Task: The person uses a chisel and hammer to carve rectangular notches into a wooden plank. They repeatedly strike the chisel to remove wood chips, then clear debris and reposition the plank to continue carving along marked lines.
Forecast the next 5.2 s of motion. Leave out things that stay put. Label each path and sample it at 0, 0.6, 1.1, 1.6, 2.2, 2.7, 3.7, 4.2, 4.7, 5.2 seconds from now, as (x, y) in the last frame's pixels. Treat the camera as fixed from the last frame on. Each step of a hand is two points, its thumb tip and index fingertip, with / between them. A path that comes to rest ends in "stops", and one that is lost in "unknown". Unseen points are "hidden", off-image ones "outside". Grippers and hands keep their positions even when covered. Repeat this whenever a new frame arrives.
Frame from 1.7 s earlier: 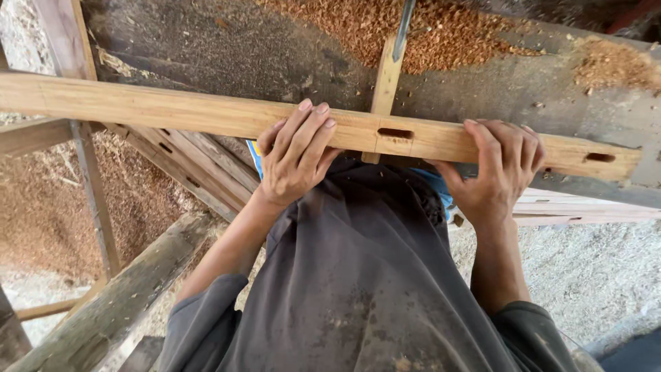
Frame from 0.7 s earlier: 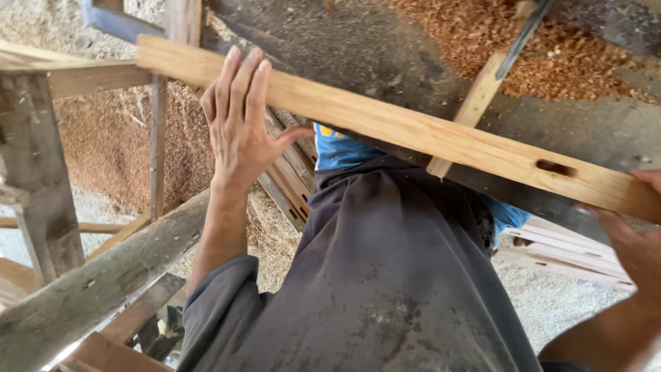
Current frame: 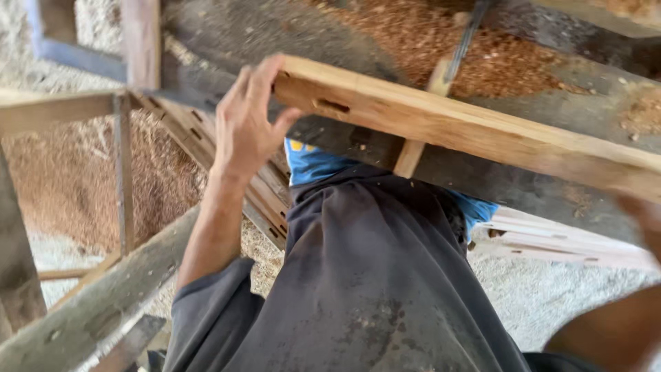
long wooden plank with slots: (475, 132) (502, 106) (496, 87) (501, 86) (508, 86) (521, 92) (516, 89) (519, 87) (517, 113) (509, 101)
left hand: (301, 109)/(278, 57) (411, 85)/(403, 63) (398, 57)/(401, 57) (385, 41)/(399, 50) (391, 36)/(404, 46) (397, 30)/(410, 36) (404, 36)/(414, 48) (408, 31)/(414, 44) (410, 63)/(415, 73) (408, 52)/(414, 60)
right hand: (542, 196)/(595, 149) (456, 134)/(502, 101) (461, 121)/(501, 99) (467, 122)/(502, 103) (473, 118)/(507, 101) (471, 117)/(516, 92) (478, 129)/(510, 110) (481, 121)/(515, 105) (483, 132)/(512, 114) (482, 140)/(513, 120)

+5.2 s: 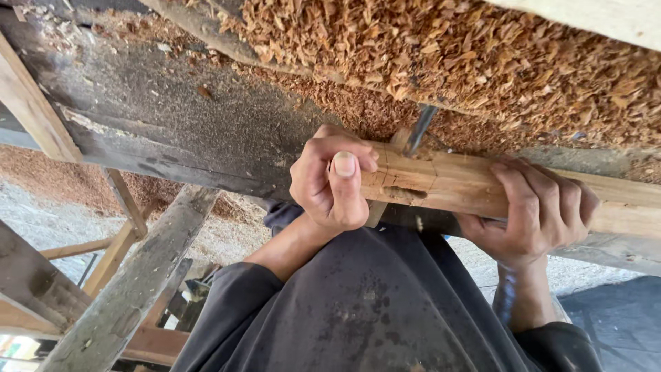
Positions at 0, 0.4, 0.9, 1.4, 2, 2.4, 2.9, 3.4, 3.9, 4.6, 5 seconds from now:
long wooden plank with slots: (485, 188) (486, 187) (501, 168) (489, 190) (492, 180) (492, 183) (491, 173) (492, 210) (490, 198) (502, 192) (506, 187)
left hand: (342, 160)/(357, 151) (342, 154)/(360, 145) (355, 137)/(371, 126) (351, 162)/(365, 151) (357, 158)/(369, 149) (359, 154)/(370, 143) (357, 145)/(371, 135) (364, 169)/(377, 161) (363, 167)/(373, 152) (369, 160)/(375, 149) (357, 161)/(362, 153)
right hand: (459, 199)/(499, 174) (459, 195)/(504, 170) (464, 191)/(515, 154) (462, 189)/(503, 169) (460, 196)/(504, 169) (460, 196)/(505, 168) (463, 192)/(508, 165) (464, 204)/(510, 167) (465, 199)/(509, 173) (463, 191)/(508, 169) (462, 190)/(507, 163)

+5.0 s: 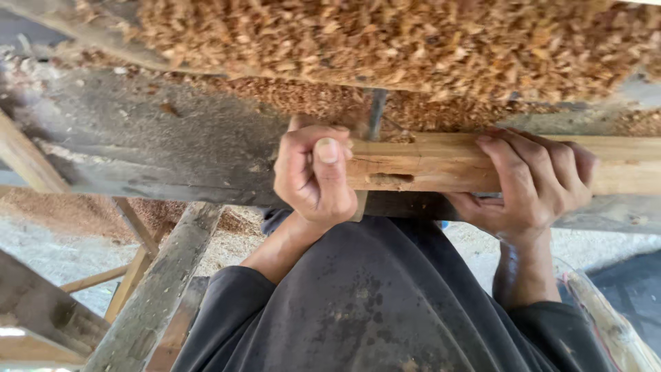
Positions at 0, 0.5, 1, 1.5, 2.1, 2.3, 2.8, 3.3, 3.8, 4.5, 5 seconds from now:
long wooden plank with slots: (477, 163) (589, 165) (493, 146) (493, 137) (491, 156) (481, 161) (476, 151) (465, 153) (498, 161) (501, 148) (493, 180)
left hand: (318, 152)/(326, 144) (251, 125)/(265, 122) (321, 123)/(334, 113) (331, 113)/(341, 105) (313, 134)/(324, 121) (299, 120)/(314, 112) (301, 115)/(312, 110) (299, 120)/(312, 109) (363, 120)/(376, 111) (334, 113)/(351, 99) (344, 147)/(356, 129)
right hand: (439, 172)/(482, 139) (416, 168)/(456, 133) (455, 155)/(505, 121) (462, 152)/(508, 118) (435, 163)/(490, 133) (432, 160)/(485, 131) (427, 159)/(477, 126) (439, 166)/(485, 131) (476, 165)/(523, 125) (461, 148)/(508, 117) (450, 161)/(506, 123)

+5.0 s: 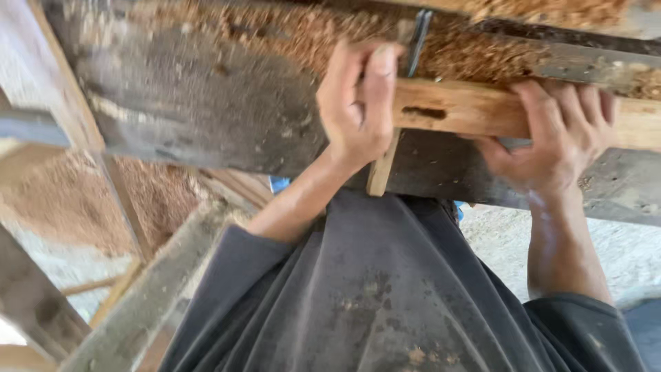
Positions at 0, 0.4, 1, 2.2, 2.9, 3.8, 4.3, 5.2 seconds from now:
long wooden plank with slots: (501, 113) (488, 110) (437, 188) (366, 121) (366, 109) (361, 106) (364, 102) (360, 115)
left hand: (372, 61)/(382, 54) (360, 46)/(366, 43) (328, 193)/(313, 158) (350, 149)/(322, 95) (325, 101)/(337, 74) (323, 88)/(335, 65) (320, 90)/(332, 65) (325, 107)/(334, 81)
right hand: (461, 119)/(510, 78) (448, 124)/(499, 77) (409, 211)/(448, 186) (471, 150)/(507, 117) (440, 133)/(473, 100) (442, 133)/(475, 106) (449, 133)/(485, 98) (444, 136)/(479, 104)

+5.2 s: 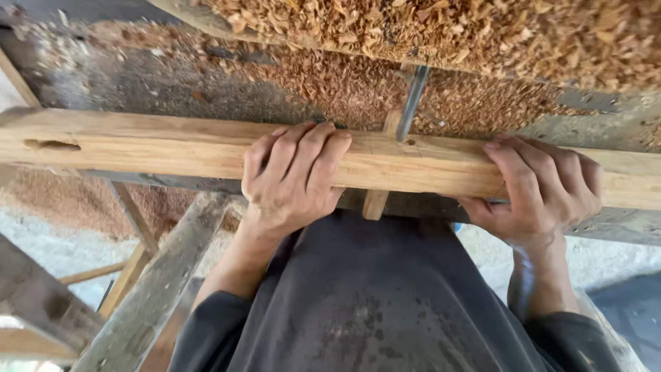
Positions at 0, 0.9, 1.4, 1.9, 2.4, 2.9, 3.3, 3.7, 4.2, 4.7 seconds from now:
long wooden plank with slots: (367, 160) (373, 147) (376, 158) (374, 166) (377, 164) (309, 177) (288, 158) (371, 157) (374, 165) (375, 164)
left hand: (328, 157)/(339, 132) (332, 128)/(348, 115) (337, 151)/(349, 124) (345, 149)/(353, 122) (354, 145)/(358, 127) (396, 168)/(393, 145) (368, 165)/(371, 136) (339, 159)/(341, 138) (346, 153)/(352, 135) (352, 147)/(357, 131)
right hand: (456, 179)/(497, 148) (457, 176)/(498, 148) (481, 164)/(520, 130) (471, 185)/(505, 152) (473, 185)/(509, 157) unknown

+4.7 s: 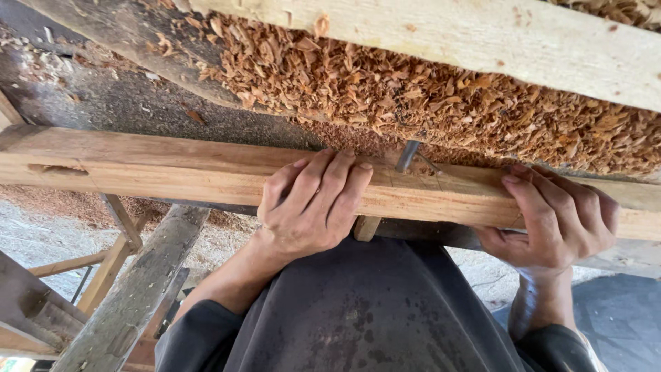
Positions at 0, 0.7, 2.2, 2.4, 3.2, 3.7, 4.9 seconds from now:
left hand: (354, 175)/(360, 160) (348, 183)/(353, 160) (346, 188)/(351, 168) (340, 187)/(348, 167) (356, 190)/(360, 167) (356, 184)/(363, 166) (331, 169)/(353, 148)
right hand: (470, 210)/(510, 181) (487, 185)/(524, 151) (482, 209)/(522, 176) (489, 204)/(523, 173) (490, 203)/(525, 173) (504, 197)/(537, 170) (460, 199)/(506, 169)

